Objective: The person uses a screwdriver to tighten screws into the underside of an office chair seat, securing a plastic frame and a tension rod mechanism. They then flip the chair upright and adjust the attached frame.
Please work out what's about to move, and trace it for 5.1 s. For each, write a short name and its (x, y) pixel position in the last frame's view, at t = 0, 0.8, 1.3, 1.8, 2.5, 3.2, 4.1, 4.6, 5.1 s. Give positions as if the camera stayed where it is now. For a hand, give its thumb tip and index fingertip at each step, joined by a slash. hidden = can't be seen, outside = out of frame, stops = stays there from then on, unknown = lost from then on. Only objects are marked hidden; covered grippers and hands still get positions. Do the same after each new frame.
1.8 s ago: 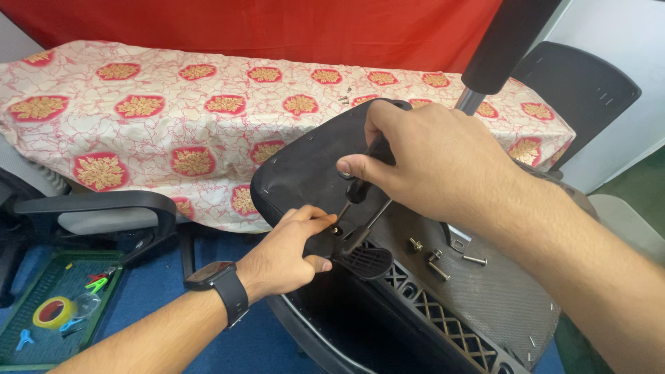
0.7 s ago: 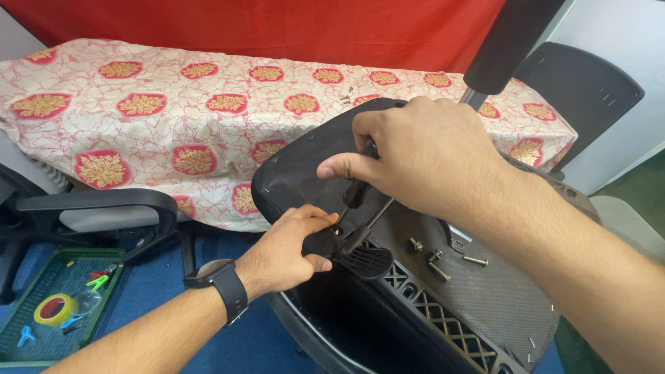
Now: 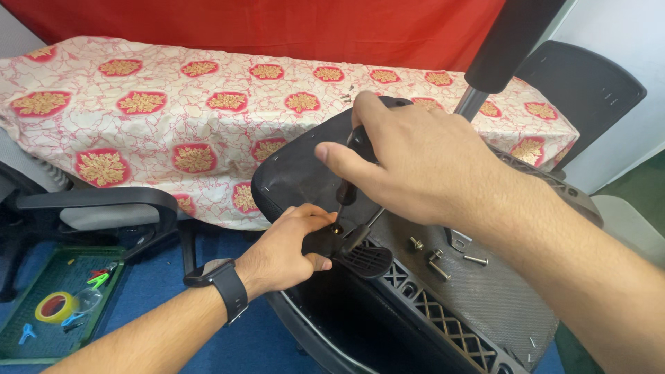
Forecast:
black-handled screwdriver: (349, 189) (350, 185) (345, 184) (347, 186) (346, 185) (344, 187) (346, 187) (339, 190) (327, 190)
right hand: (338, 155)/(377, 132) (346, 149)/(368, 146) (333, 145)/(332, 113) (333, 164)/(363, 146) (325, 159)/(349, 131) (320, 138)/(330, 119) (338, 164)/(372, 157) (332, 146)/(352, 132) (295, 142)/(308, 122)

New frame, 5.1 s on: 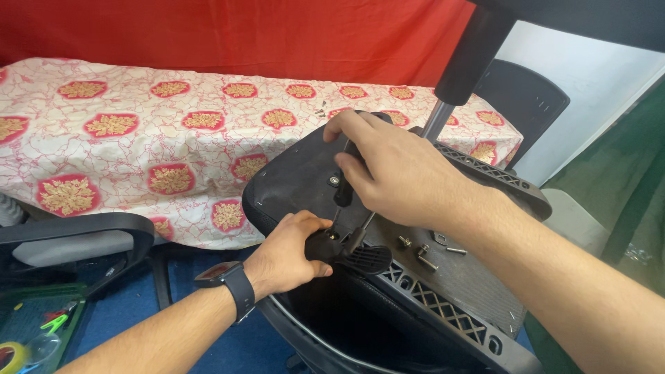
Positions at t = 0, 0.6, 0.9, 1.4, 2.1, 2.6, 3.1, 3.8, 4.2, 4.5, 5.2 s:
black-handled screwdriver: (345, 190) (349, 193) (346, 194) (354, 184) (384, 172) (399, 172) (425, 165) (417, 233) (401, 238) (391, 254) (399, 252)
black plastic lattice armrest frame: (412, 287) (414, 288) (413, 287) (411, 293) (420, 296) (424, 295) (427, 295) (420, 302) (418, 298) (418, 305) (420, 305)
left hand: (330, 273)/(329, 226) (330, 275)/(331, 225) (330, 274)/(331, 224) (320, 270)/(313, 227) (318, 275)/(307, 250) (320, 276)/(301, 257) (338, 235)/(319, 234) (337, 217)/(322, 240) (337, 218)/(324, 243) (339, 217)/(319, 246) (352, 221)/(341, 243)
right hand: (318, 148)/(322, 131) (350, 156)/(367, 151) (332, 172)/(366, 161) (358, 158)/(364, 129) (401, 148)/(407, 122) (416, 149)/(424, 125) (460, 143)/(471, 133) (396, 262)/(406, 257) (370, 257)/(388, 250) (376, 302)/(391, 270) (373, 291)/(397, 283)

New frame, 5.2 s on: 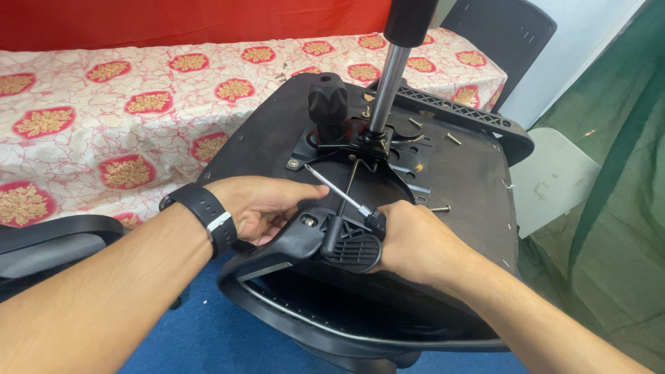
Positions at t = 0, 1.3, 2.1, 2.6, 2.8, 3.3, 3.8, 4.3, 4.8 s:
black-handled screwdriver: (375, 220) (375, 221) (373, 228) (370, 230) (368, 231) (353, 239) (356, 232) (355, 235) (354, 239)
black plastic lattice armrest frame: (403, 272) (403, 269) (406, 275) (403, 276) (403, 277) (398, 273) (407, 269) (408, 275) (408, 287)
silver bolt: (309, 220) hidden (277, 192) stops
left hand: (326, 192)/(316, 217) (303, 214)/(305, 209) (282, 240)/(299, 223) (286, 252)/(298, 226) (285, 257)/(301, 224) (289, 250)/(307, 218) (260, 251)/(309, 214) (261, 250)/(312, 220) (265, 251)/(305, 207)
right hand: (350, 264)/(377, 253) (350, 266)/(374, 248) (360, 282)/(375, 241) (358, 281)/(371, 241) (357, 278)/(372, 236) (366, 290)/(373, 238) (372, 279)/(369, 233) (371, 287)/(366, 235) (374, 295)/(365, 238)

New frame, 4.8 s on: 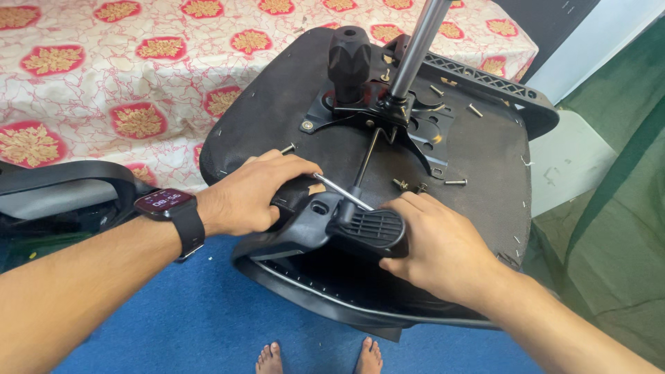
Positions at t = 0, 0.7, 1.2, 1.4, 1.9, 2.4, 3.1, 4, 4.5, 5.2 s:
black-handled screwdriver: (367, 208) (415, 216) (426, 215) (440, 214) (519, 180) (476, 163) stops
black plastic lattice armrest frame: (418, 260) (424, 260) (430, 258) (434, 254) (444, 246) (447, 250) (434, 244) (443, 259) stops
silver bolt: (455, 183) (455, 183) (455, 183) (455, 183) (455, 183) (467, 180) (347, 151) (320, 183) (325, 185) (322, 191)
left hand: (274, 213)/(317, 171) (279, 203)/(298, 178) (287, 236)/(328, 203) (285, 241)/(335, 199) (337, 258)/(332, 188) (358, 238)/(318, 193) (328, 190)/(300, 216) (326, 207)/(319, 210) (319, 199)/(321, 221) (312, 206)/(309, 227)
right hand: (383, 265)/(378, 208) (398, 275)/(402, 235) (401, 257)/(401, 230) (413, 248)/(404, 226) (487, 188)/(501, 181) (465, 188)/(463, 174) (353, 154)/(349, 146) (344, 190)/(346, 191) (342, 189)/(339, 182) (337, 200)/(329, 194)

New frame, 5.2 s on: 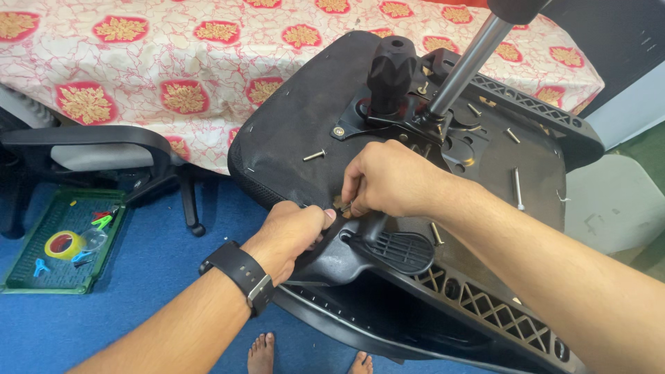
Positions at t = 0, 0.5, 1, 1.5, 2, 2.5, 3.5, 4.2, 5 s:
left hand: (330, 213)/(324, 234) (327, 216)/(319, 234) (327, 216)/(321, 234) (326, 216)/(319, 235) (317, 224)/(319, 239) (314, 220)/(319, 234) (319, 218)/(320, 232) (308, 225)/(312, 227) (308, 222)/(312, 228)
right hand: (357, 213)/(350, 205) (348, 215)/(343, 210) (347, 217)/(343, 211) (347, 216)/(343, 211) (348, 215)/(347, 218) (343, 212)/(344, 203) (341, 214)/(354, 209) (342, 217)/(355, 223) (335, 215)/(352, 211)

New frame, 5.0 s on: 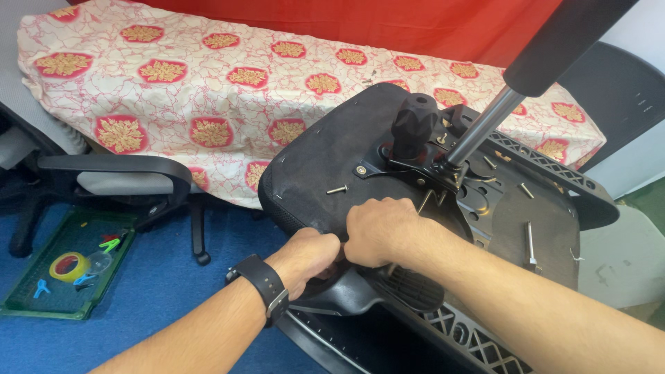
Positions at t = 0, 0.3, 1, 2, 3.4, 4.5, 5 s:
left hand: (329, 253)/(330, 259) (330, 259)/(333, 264) (331, 259)/(335, 266) (331, 258)/(336, 264) (333, 257)/(341, 267) (332, 255)/(335, 261) (339, 254)/(344, 264)
right hand: (357, 248)/(372, 245) (358, 248)/(367, 251) (357, 251)/(370, 251) (356, 252)/(369, 255) (364, 256)/(369, 256) (355, 251)/(370, 248) (349, 237)/(368, 243)

